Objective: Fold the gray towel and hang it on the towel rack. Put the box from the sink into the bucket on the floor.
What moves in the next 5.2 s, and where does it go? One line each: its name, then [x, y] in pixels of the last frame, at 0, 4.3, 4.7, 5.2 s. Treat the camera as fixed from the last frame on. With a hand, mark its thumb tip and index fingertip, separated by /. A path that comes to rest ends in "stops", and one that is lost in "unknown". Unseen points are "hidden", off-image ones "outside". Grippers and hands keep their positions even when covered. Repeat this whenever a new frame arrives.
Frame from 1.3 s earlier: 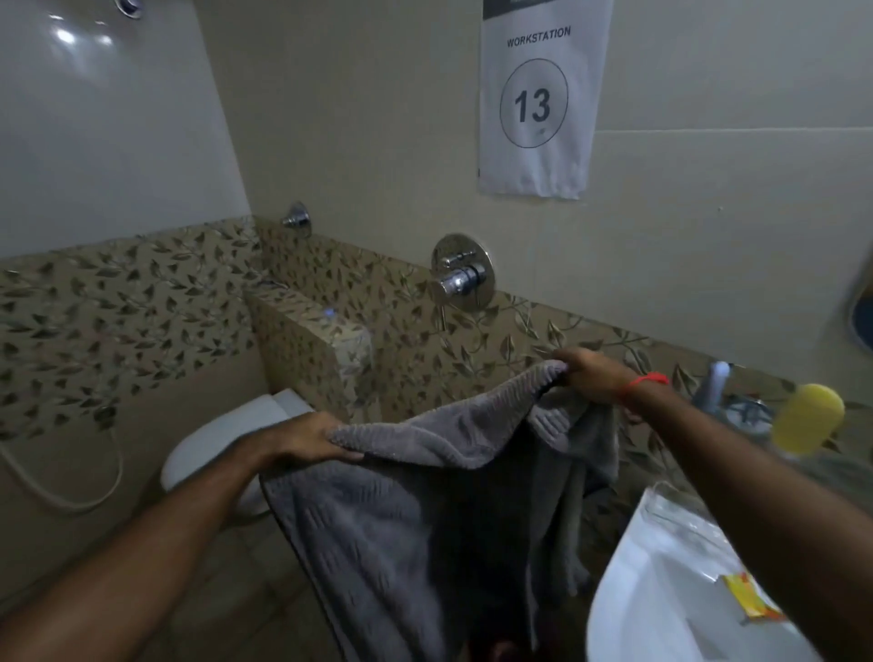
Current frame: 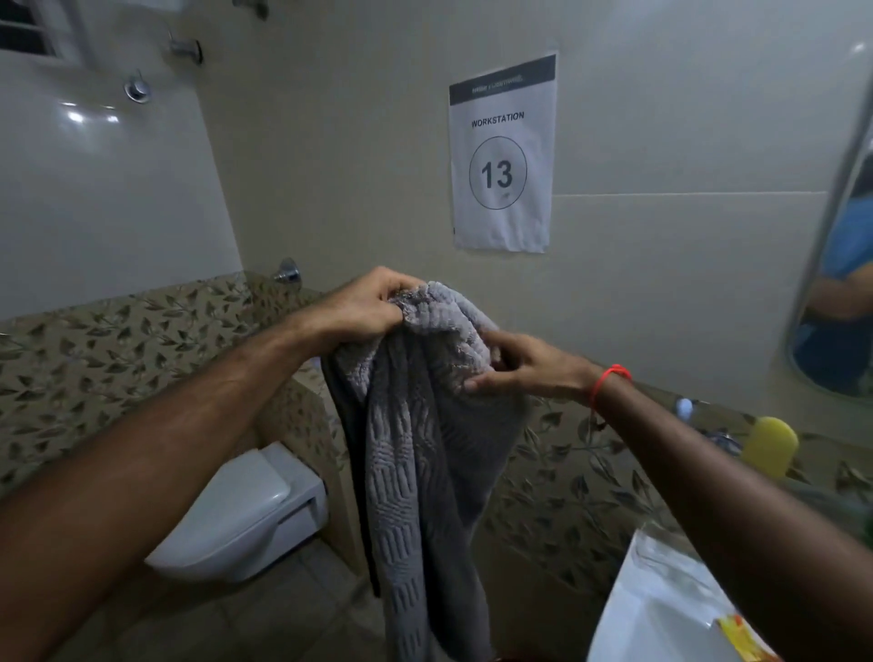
gray textured towel: [426, 444] hidden hidden outside

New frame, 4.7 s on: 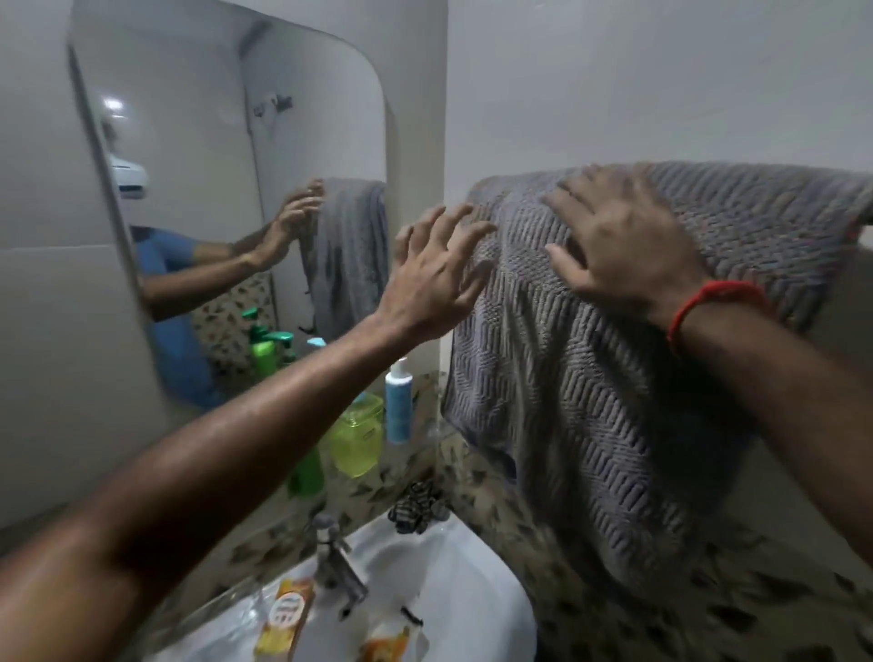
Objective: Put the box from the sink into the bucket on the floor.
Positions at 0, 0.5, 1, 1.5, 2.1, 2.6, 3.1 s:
gray textured towel: [614, 355] [492, 458] [492, 458] [492, 458] [492, 458] hidden hidden
small orange box: [284, 618] [284, 618] [284, 618] [293, 601] [271, 599] outside outside
crumpled orange and clear wrapper: [390, 640] [390, 640] [390, 640] [385, 644] [326, 579] outside outside
clear plastic box: [211, 621] [211, 621] [211, 621] [211, 621] [193, 658] outside outside
left hand: [485, 265]/[486, 229] [326, 452]/[323, 410] [287, 619]/[277, 595] [317, 616]/[253, 609] [280, 623]/[237, 625] outside outside
right hand: [552, 249]/[555, 198] [408, 440]/[409, 411] [411, 573]/[413, 558] outside/[400, 639] [334, 588]/[325, 594] outside outside

